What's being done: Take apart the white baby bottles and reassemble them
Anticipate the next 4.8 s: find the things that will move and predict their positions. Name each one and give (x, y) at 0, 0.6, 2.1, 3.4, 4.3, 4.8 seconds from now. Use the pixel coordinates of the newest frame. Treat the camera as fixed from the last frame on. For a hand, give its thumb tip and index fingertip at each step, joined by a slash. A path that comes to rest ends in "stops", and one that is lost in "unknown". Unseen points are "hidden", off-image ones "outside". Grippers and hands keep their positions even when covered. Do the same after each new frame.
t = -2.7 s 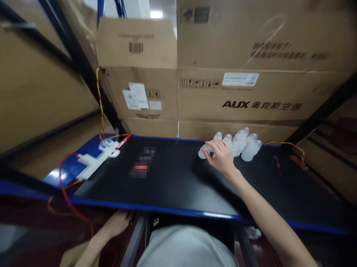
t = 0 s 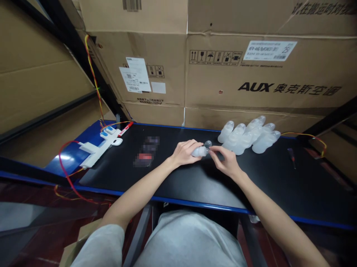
white baby bottle: (198, 152) (199, 152) (177, 132) stops
white bottle screw ring: (205, 151) (206, 152) (199, 151) (203, 153) (195, 142) (193, 135)
clear silicone nipple: (209, 151) (210, 153) (203, 151) (205, 153) (206, 151) (200, 151)
left hand: (201, 154)/(202, 146) (201, 153)/(202, 147) (188, 140)/(186, 126) (204, 157)/(207, 148) (197, 151)/(195, 140) (197, 151)/(197, 143)
right hand: (211, 152)/(209, 150) (211, 151)/(213, 158) (205, 148)/(203, 153) (204, 151)/(206, 158) (206, 154)/(204, 150) (201, 155)/(201, 151)

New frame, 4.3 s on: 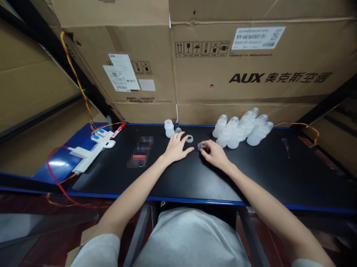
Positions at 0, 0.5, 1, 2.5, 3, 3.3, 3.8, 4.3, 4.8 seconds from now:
white bottle screw ring: (190, 139) (186, 131) stops
clear silicone nipple: (201, 147) (196, 147) (196, 144) (193, 130) stops
white baby bottle: (220, 126) (220, 126) (220, 126) (219, 128) (204, 142) stops
right hand: (201, 149)/(200, 146) (197, 151)/(196, 147) (197, 146)/(197, 144) (213, 130)/(216, 125) (201, 135)/(204, 127) stops

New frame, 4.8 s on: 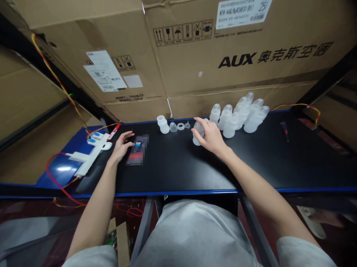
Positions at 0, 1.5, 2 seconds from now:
left hand: (134, 143)/(132, 132) (135, 150)/(136, 134) (136, 149)/(136, 134)
right hand: (193, 129)/(193, 119) (191, 130)/(197, 117) (187, 134)/(188, 128)

